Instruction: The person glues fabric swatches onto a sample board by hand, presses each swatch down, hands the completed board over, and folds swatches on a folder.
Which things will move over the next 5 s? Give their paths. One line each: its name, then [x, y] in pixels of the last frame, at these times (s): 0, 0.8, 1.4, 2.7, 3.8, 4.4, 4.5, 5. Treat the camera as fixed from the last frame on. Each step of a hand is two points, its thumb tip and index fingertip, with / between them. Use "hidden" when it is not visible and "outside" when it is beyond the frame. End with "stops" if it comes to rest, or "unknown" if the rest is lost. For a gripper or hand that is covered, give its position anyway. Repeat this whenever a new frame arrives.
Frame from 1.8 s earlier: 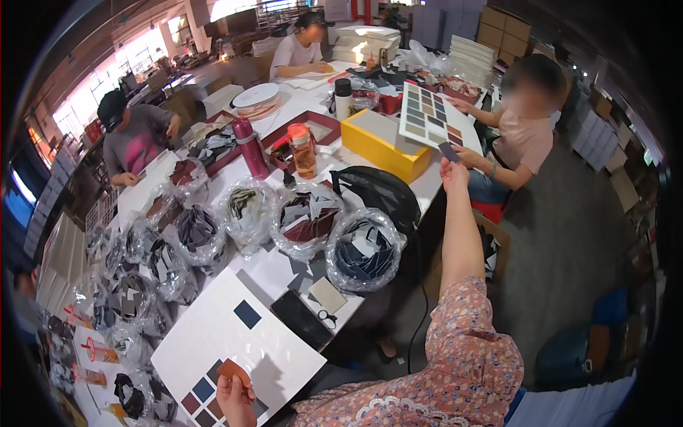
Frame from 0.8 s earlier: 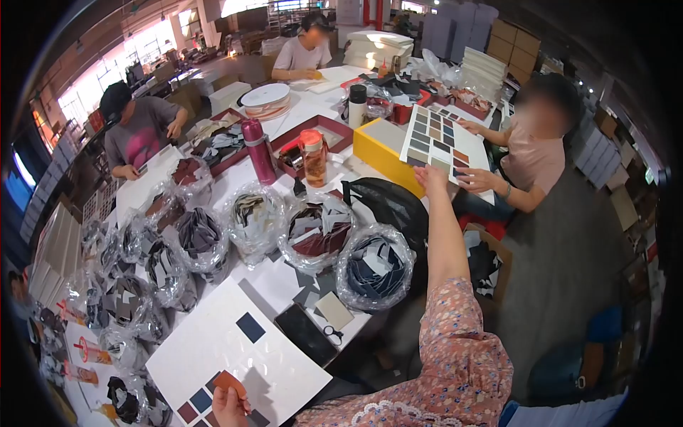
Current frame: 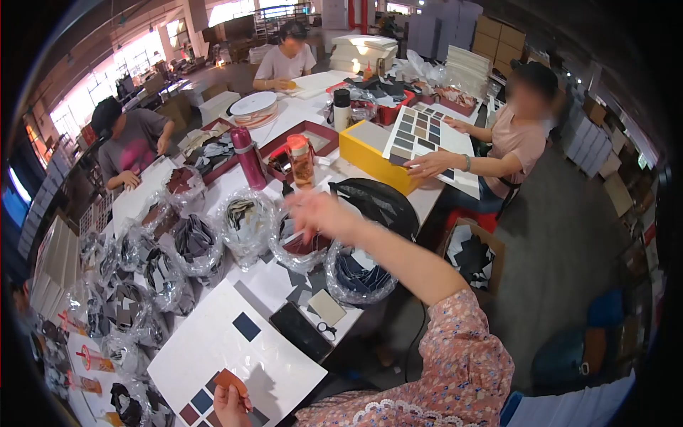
orange fabric swatch: [232, 383] [220, 414] [225, 367] [228, 350] [222, 352] stops
left hand: [233, 385]/[234, 387] [212, 418]/[211, 408] [209, 381]/[212, 380] [215, 358]/[217, 367] [214, 370]/[217, 363] [214, 379]/[212, 373] [198, 391]/[191, 381] [128, 405]/[126, 404]
right hand: [293, 214]/[285, 206] [297, 252]/[290, 242] [253, 334]/[250, 329] [239, 371]/[226, 357] [249, 333]/[244, 323] [294, 213]/[297, 205] [299, 194]/[307, 188] [237, 266]/[235, 263]

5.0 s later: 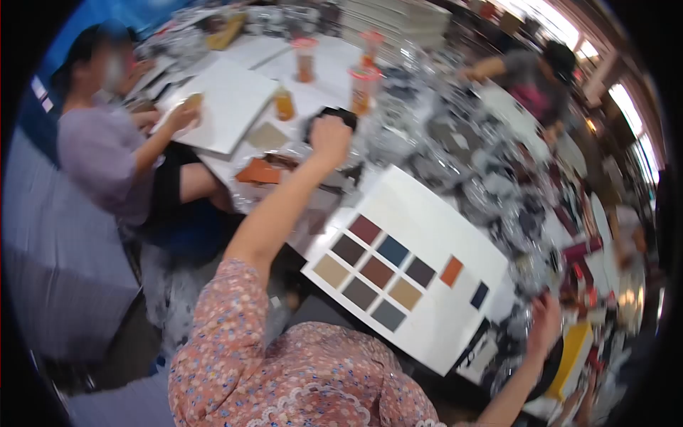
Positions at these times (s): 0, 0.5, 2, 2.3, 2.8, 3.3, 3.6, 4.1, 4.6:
dark brown fabric swatch: hidden hidden hidden [352, 127] [428, 291] [433, 296] stops
left hand: [341, 139]/[339, 134] [351, 144]/[348, 137] [349, 138]/[346, 138] [354, 122]/[349, 123] [431, 285]/[429, 286] [437, 294]/[428, 293] [437, 297]/[428, 297] [438, 296]/[429, 297] [430, 304]/[439, 293]
right hand: [549, 302]/[546, 295] [480, 282]/[482, 286] [473, 295]/[476, 287] [464, 305]/[465, 290] [437, 300]/[435, 297] [468, 334]/[467, 334] [453, 334]/[456, 331] [431, 329]/[440, 318] [431, 323]/[443, 317]

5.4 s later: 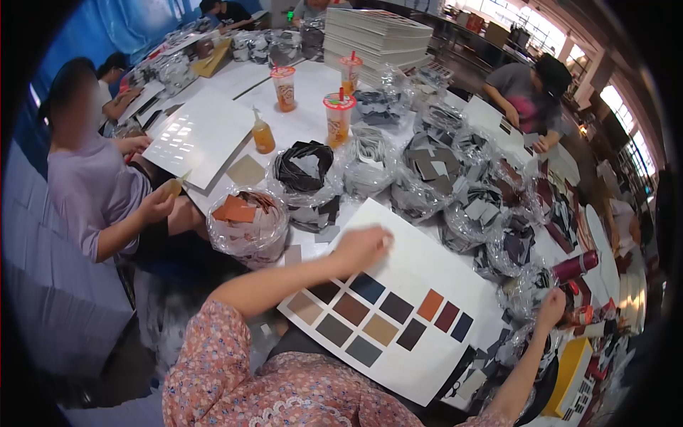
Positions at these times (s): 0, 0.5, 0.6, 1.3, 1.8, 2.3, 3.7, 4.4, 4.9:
beige fabric swatch: hidden [483, 338] [478, 344] [458, 356] [458, 359] [457, 358] [469, 362] [464, 351] [460, 343]
white fabric swatch: hidden hidden hidden [394, 164] [415, 323] [419, 334] [445, 352] [441, 343] [443, 335]
left hand: [388, 249]/[390, 239] [358, 160]/[354, 160] [359, 160]/[355, 159] [378, 147]/[382, 152] [399, 319]/[406, 309] [401, 325]/[401, 323] [433, 345]/[424, 346] [423, 349]/[425, 344] [409, 303]/[412, 294]
right hand: [552, 288]/[551, 293] [480, 347]/[495, 331] [473, 350]/[483, 341] [449, 359]/[454, 361] [449, 359]/[453, 363] [448, 357]/[453, 361] [434, 376]/[438, 364] [451, 343]/[448, 339] [512, 246]/[520, 249]

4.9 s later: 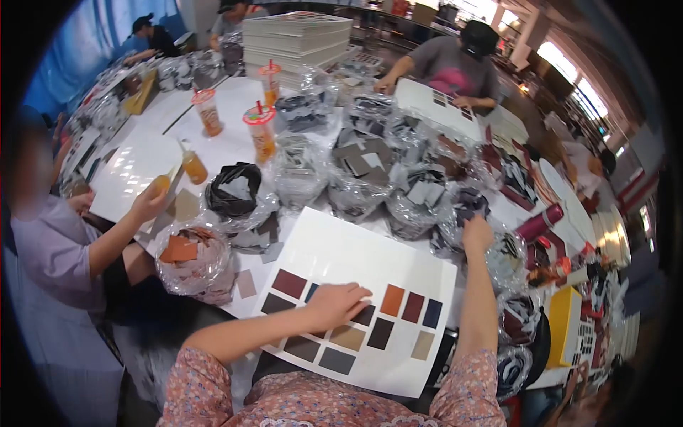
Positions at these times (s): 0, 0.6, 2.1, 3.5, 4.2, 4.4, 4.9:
dark purple fabric swatch: hidden hidden [428, 340] [411, 348] stops
gray-brown fabric swatch: hidden hidden [317, 338] [359, 337] [370, 342] stops
left hand: [366, 306]/[367, 296] [359, 167]/[357, 163] [322, 348]/[327, 344] [364, 339]/[359, 340] [371, 345]/[364, 348] [372, 345]/[365, 348] [372, 346]/[370, 336]
right hand: [466, 220]/[475, 221] [490, 213]/[493, 213] [439, 354]/[442, 351] [421, 357]/[428, 359] [382, 379]/[383, 365] [384, 377]/[382, 361] [381, 372]/[382, 360]

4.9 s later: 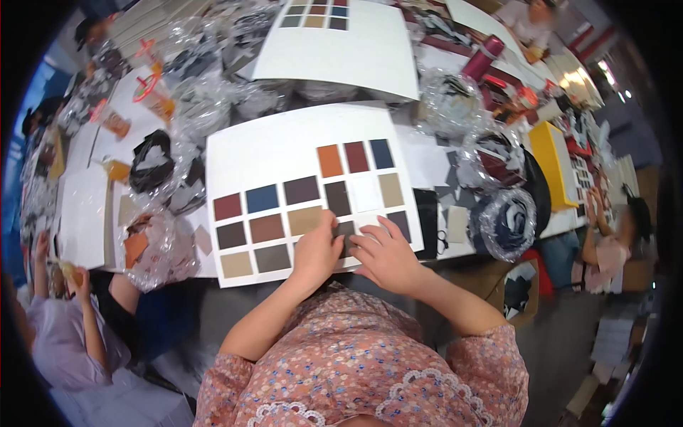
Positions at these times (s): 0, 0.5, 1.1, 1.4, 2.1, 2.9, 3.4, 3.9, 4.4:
white sample board: [309, 192] [309, 192] [309, 192] [309, 192] [309, 192] [307, 192] [367, 195] [577, 182] [563, 185]
gray fabric swatch: hidden [448, 181] [382, 241] [376, 238] [372, 234] [560, 216] stops
left hand: [341, 238]/[332, 228] [345, 254]/[341, 252] [343, 267]/[353, 248] [343, 267]/[354, 249] [351, 262]/[363, 248] [346, 260]/[366, 249] [366, 317]/[388, 297] [363, 254]/[365, 232] [327, 235]/[323, 217]
right hand: [362, 263]/[356, 249] [447, 192]/[449, 186] [386, 238]/[390, 235] [377, 237]/[387, 234] [381, 228]/[389, 228] [401, 212]/[407, 195] [458, 220]/[456, 221] [583, 262]/[582, 254] [574, 238]/[572, 233]

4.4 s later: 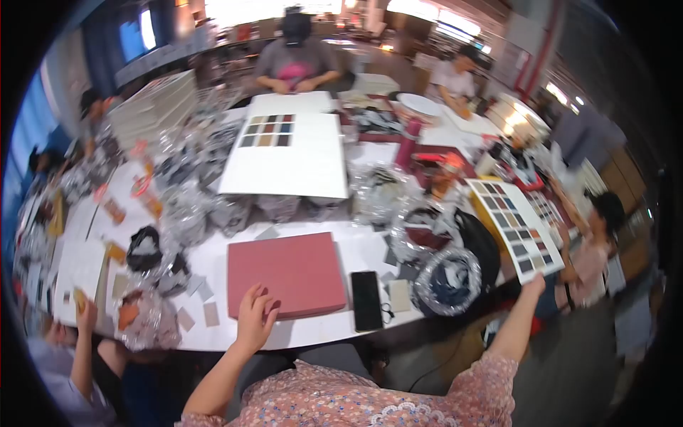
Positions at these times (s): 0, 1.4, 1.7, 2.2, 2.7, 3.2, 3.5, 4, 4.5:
white sample board: [514, 226] [500, 226] stops
white sample board: [286, 153] [281, 245] [276, 285] [275, 286] [276, 285] [261, 290] stops
navy fabric swatch: hidden hidden hidden hidden hidden hidden hidden [356, 245] [327, 268]
orange fabric swatch: hidden [128, 313] [128, 313] [128, 313] [128, 313] [128, 313] [142, 315] [168, 318] [185, 323]
left hand: [275, 312]/[270, 298] [259, 341]/[260, 325] [244, 348]/[252, 345] [246, 350]/[254, 349] [246, 347]/[255, 355] [152, 322]/[155, 321] [131, 314]/[132, 303] [159, 309]/[163, 307] [177, 321]/[177, 320]
right hand: [537, 268]/[535, 265] [368, 200]/[353, 203] [342, 231]/[335, 236] [364, 238]/[366, 235] [448, 278]/[456, 279] [465, 243]/[472, 243] [401, 240]/[405, 230] [357, 247]/[358, 254] [331, 269]/[338, 270]

